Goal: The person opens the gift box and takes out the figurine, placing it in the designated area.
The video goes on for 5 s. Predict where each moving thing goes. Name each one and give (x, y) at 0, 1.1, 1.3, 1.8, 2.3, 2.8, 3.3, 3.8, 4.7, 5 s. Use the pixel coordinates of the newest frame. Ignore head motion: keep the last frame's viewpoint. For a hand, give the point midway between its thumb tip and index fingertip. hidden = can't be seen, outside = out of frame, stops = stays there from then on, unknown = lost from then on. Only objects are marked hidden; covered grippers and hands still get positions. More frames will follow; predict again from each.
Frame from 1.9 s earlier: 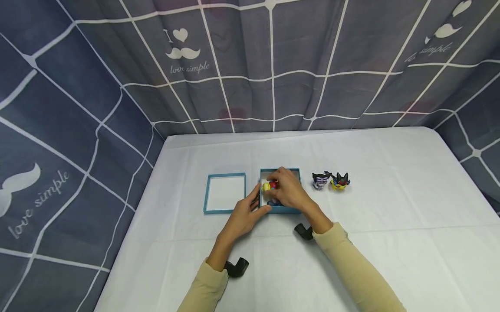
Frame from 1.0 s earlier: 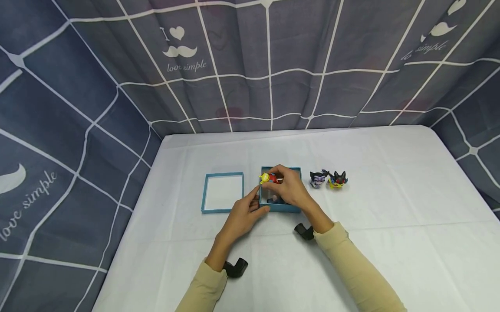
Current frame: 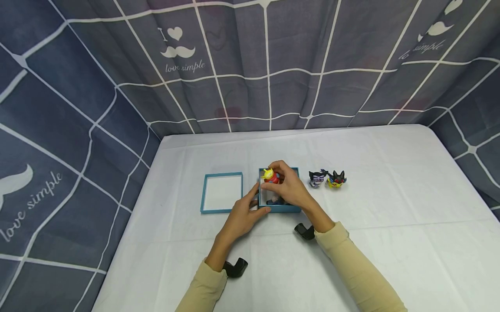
round red figurine with yellow head: (271, 177) (290, 174) (297, 173) (322, 173) (346, 176) (362, 180) stops
right hand: (263, 178) (284, 174) (292, 174) (316, 174) (342, 177) (358, 178) stops

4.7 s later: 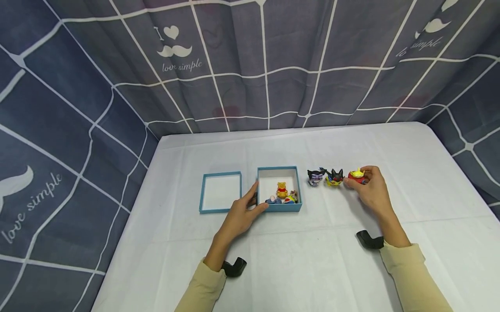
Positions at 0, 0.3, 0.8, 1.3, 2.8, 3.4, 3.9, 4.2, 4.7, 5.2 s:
Winnie the Pooh figurine: (282, 190) (282, 190) (282, 190) (282, 190) (282, 190) (282, 190) (282, 190) (282, 190) (272, 190) (269, 188)
right hand: (355, 175) (353, 176) (353, 177) (355, 175) (298, 179) (278, 183) (269, 180) stops

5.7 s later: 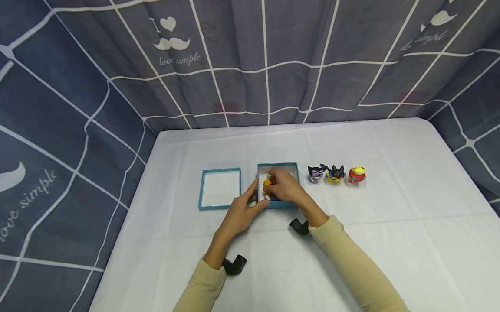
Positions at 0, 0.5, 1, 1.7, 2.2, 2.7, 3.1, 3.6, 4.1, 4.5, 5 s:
Winnie the Pooh figurine: (269, 184) (268, 183) (267, 183) (266, 181) (266, 174) (268, 175) (271, 173) (271, 172) (274, 170) (279, 171) (292, 175)
right hand: (264, 181) (264, 180) (264, 180) (262, 180) (263, 173) (265, 173) (268, 169) (267, 171) (269, 169) (275, 170) (289, 175)

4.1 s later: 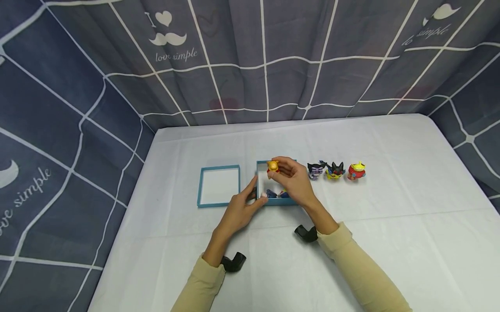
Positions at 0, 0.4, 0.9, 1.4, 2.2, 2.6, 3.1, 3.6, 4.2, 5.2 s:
Winnie the Pooh figurine: (273, 168) (277, 170) (291, 173) (305, 175) (316, 186) (318, 187) stops
right hand: (268, 167) (274, 168) (288, 173) (302, 175) (314, 186) stops

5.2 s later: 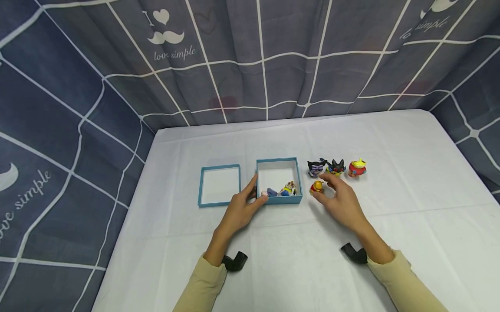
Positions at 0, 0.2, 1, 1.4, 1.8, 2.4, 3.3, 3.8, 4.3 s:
yellow and white figurine with brown head and red feet: (288, 188) (288, 188) (288, 188) (288, 188) (288, 188) hidden hidden hidden (274, 186)
right hand: (316, 186) (316, 185) (280, 187) (273, 184) (267, 181) (268, 175) (269, 175) (270, 180) (271, 182)

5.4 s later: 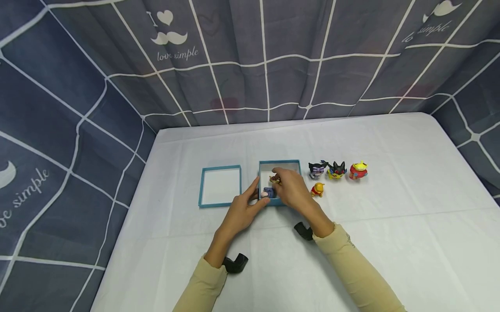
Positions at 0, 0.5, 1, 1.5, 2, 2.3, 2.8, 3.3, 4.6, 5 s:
yellow and white figurine with brown head and red feet: (276, 179) (275, 181) (275, 180) (275, 178) (275, 176) (276, 176) (275, 176) (276, 176) (294, 177) (302, 181)
right hand: (270, 178) (270, 181) (269, 181) (267, 181) (269, 175) (269, 176) (270, 175) (271, 174) (292, 175) (301, 182)

